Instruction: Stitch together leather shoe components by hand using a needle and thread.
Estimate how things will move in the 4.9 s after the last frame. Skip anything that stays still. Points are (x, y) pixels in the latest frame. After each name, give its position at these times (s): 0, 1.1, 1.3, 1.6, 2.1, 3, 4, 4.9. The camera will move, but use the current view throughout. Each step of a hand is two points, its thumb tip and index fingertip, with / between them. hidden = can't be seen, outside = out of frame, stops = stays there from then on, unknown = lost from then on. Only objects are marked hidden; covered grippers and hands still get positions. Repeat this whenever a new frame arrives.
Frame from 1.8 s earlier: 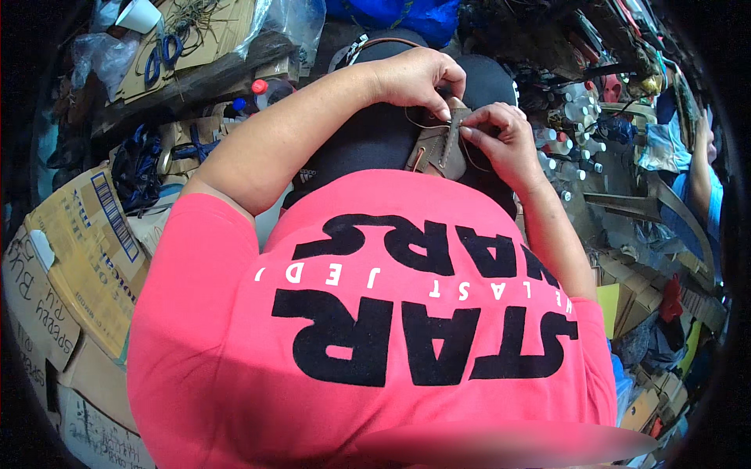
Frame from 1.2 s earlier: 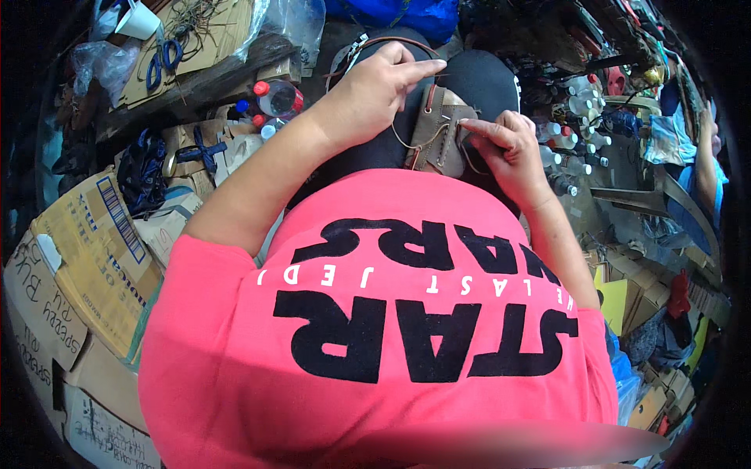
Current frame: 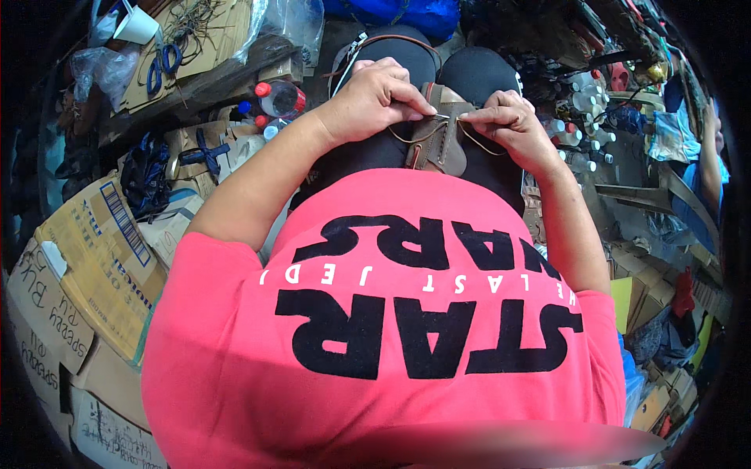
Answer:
sewing needle with tan thread: (440, 116) (440, 114) (455, 117) (456, 115) (466, 117) (516, 86) (497, 114) (468, 115)
sewing needle with tan thread: (458, 118) (458, 118) (439, 117) (444, 111) (437, 112) (408, 50) (437, 85) hidden
left hand: (413, 116)/(428, 112) (415, 112)/(430, 106) (427, 119)/(430, 109) (434, 114)/(436, 106) (418, 112)/(427, 104) (397, 17)/(415, 36) (436, 106)/(454, 93) (437, 111)/(454, 95)
right hand: (484, 132)/(463, 120) (469, 129)/(462, 115) (460, 131)/(459, 115) (456, 120)/(462, 115) (476, 123)/(477, 118) (550, 71)/(527, 76) (522, 130)/(512, 111) (484, 122)/(477, 112)

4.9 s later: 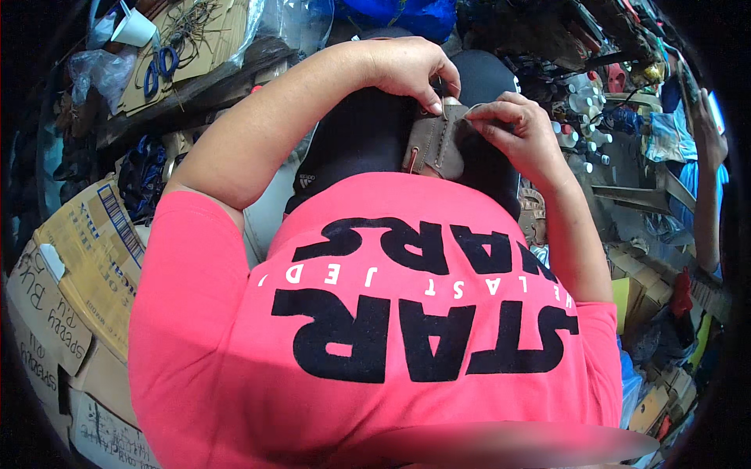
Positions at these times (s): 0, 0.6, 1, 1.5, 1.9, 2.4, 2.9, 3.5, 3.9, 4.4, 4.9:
sewing needle with tan thread: (464, 117) (461, 121) (455, 125) (454, 122) (456, 119) (455, 120) (454, 116) (448, 124) (424, 112) (434, 116) (441, 109)
sewing needle with tan thread: hidden hidden hidden (394, 101) (435, 114) (440, 118) (439, 113) (456, 126) (467, 120) (457, 118) (452, 114)
left hand: (432, 113)/(449, 97) (433, 120)/(446, 103) (434, 118)/(445, 103) (364, 101)/(386, 91) (412, 109)/(423, 105) (419, 116)/(429, 114) (415, 113)/(425, 109) (421, 125)/(419, 115) (411, 114)/(406, 106) (421, 119)/(415, 113) (431, 110)/(432, 101)
right hand: (479, 124)/(472, 114) (469, 127)/(468, 118) (463, 129)/(469, 123) (474, 139)/(460, 124) (481, 126)/(461, 120) (475, 127)/(460, 118) (471, 125)/(456, 116) (467, 137)/(464, 118) (476, 128)/(482, 120) (463, 126)/(473, 123) (453, 122)/(462, 118)

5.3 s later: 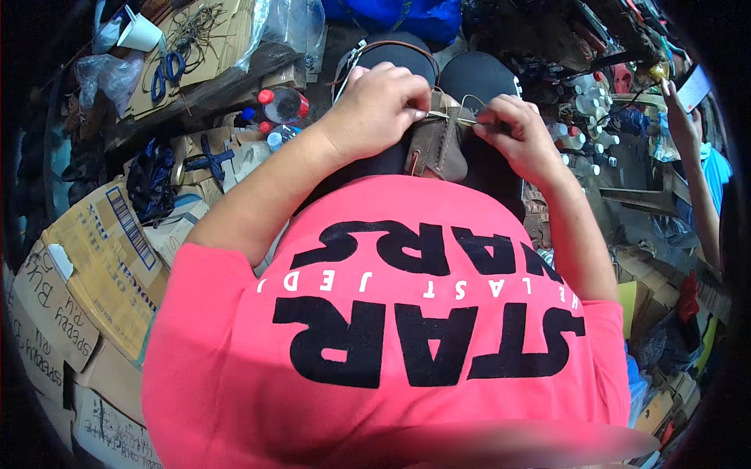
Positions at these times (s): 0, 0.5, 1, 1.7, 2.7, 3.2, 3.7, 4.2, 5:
sewing needle with tan thread: (431, 114) (447, 113) (343, 81) (421, 104) hidden hidden hidden hidden hidden
sewing needle with tan thread: (468, 121) (461, 116) (532, 122) (476, 123) (472, 116) (465, 117) (464, 121) (477, 121) (463, 125)
left hand: (419, 113)/(416, 107) (415, 122)/(429, 120) (335, 83)/(334, 85) (416, 109)/(393, 100) (442, 113)/(453, 102) (440, 114)/(453, 102) (438, 117)/(453, 105) (444, 120)/(456, 108) (435, 106)/(447, 91)
right hand: (476, 130)/(484, 126) (472, 129)/(472, 127) (538, 131)/(535, 129) (476, 128)/(497, 134) (489, 129)/(486, 118) (486, 125)/(476, 114) (476, 129)/(474, 120) (488, 129)/(489, 121) (473, 139)/(472, 126)

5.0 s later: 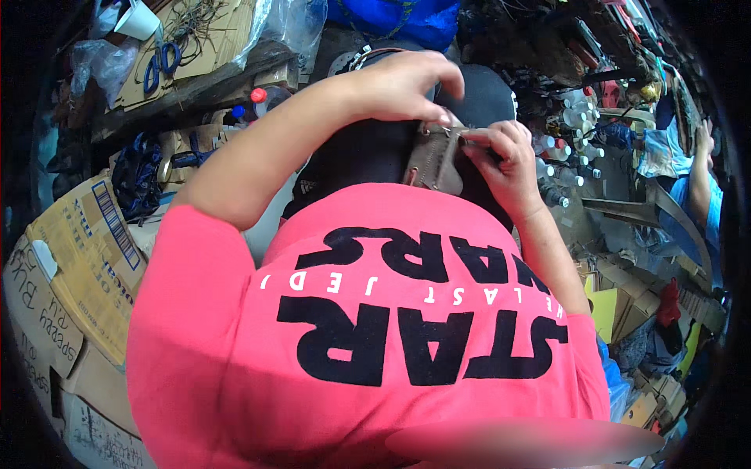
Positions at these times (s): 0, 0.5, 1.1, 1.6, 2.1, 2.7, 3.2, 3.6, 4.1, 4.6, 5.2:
brown leather shoe upper: (437, 157) (433, 152) (434, 152) (434, 153) (441, 151) (450, 154) (464, 147) (428, 127) (415, 130) (428, 147) (438, 151)
sewing needle with tan thread: hidden (430, 121) (437, 125) (443, 129) (354, 88) hidden hidden hidden hidden hidden hidden
sewing needle with tan thread: (459, 136) (458, 131) (458, 129) (456, 131) (471, 135) (529, 124) hidden hidden hidden (446, 110) (551, 96)
left hand: (433, 116)/(446, 102) (405, 114)/(420, 109) (422, 120)/(434, 118) (424, 128)/(435, 127) (360, 82)/(365, 78) (451, 175)/(466, 165) (441, 173)/(446, 168) (418, 173)/(423, 156) (423, 182)/(415, 173) (389, 101)/(401, 86) (422, 131)/(443, 113)
right hand: (467, 150)/(467, 138) (482, 145)/(464, 135) (476, 137)/(462, 130) (469, 140)/(459, 132) (490, 144)/(482, 138) (544, 129)/(537, 123) (482, 137)/(481, 109) (424, 129)/(414, 95) (418, 137)/(413, 99) (456, 118)/(440, 117) (560, 107)/(541, 102)

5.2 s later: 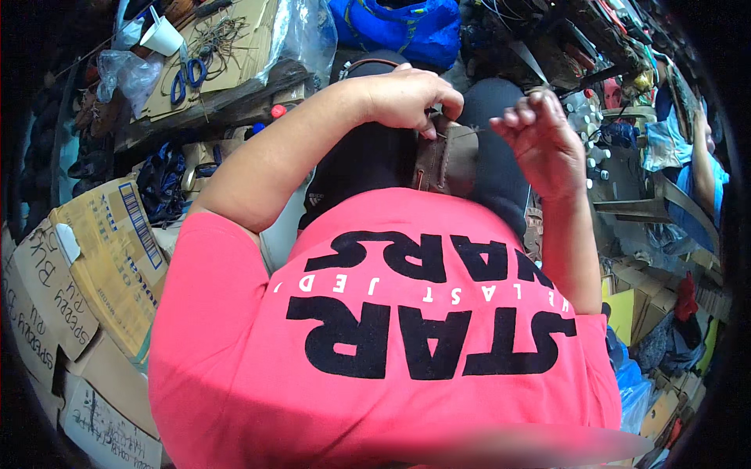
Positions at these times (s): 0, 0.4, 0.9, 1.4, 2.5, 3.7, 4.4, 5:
sewing needle with tan thread: hidden hidden hidden hidden hidden (297, 47) (438, 133) (442, 139)
sewing needle with tan thread: (542, 91) (577, 117) (481, 148) (475, 140) (468, 141) (457, 139) stops
left hand: (430, 138)/(448, 121) (446, 138)/(460, 122) (447, 135)/(459, 124) (446, 135)/(458, 124) (446, 140)/(453, 125) (314, 58)/(328, 53) (424, 133)/(435, 128) (422, 141)/(435, 138)
right hand: (552, 101)/(533, 98) (589, 122)/(578, 107) (497, 160)/(491, 151) (491, 150)/(486, 141) (478, 148)/(475, 142) (483, 158)/(463, 142) (479, 145)/(462, 137) (475, 148)/(459, 139)

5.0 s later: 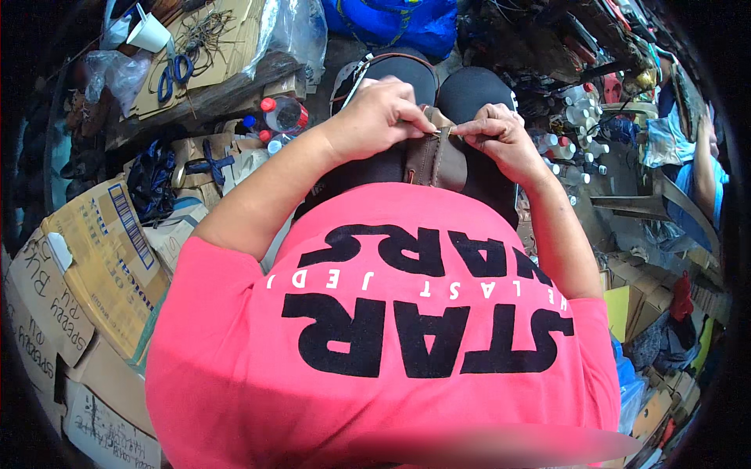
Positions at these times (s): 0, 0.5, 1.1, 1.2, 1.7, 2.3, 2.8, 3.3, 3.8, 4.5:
sewing needle with tan thread: (435, 134) (435, 128) (441, 128) (443, 128) (468, 134) (460, 134) (455, 137) (453, 137) (443, 130) (461, 138)
sewing needle with tan thread: (452, 134) (450, 131) (455, 129) (454, 129) (424, 123) (428, 126) stops
left hand: (415, 135)/(428, 132) (409, 129)/(424, 125) (418, 122)/(430, 123) (424, 125)/(434, 122) (406, 125)/(405, 118) (412, 125)/(407, 120) (419, 130)/(414, 124) (422, 133)/(416, 128) (421, 130)/(415, 125) (407, 128)/(409, 125)
right hand: (470, 142)/(454, 133) (470, 142)/(454, 131) (470, 140)/(460, 129) (469, 141)/(459, 129) (480, 141)/(483, 132) (468, 141)/(475, 139) (462, 143)/(471, 142) (455, 147)/(462, 144) (443, 137)/(451, 134) (466, 147)/(478, 145)

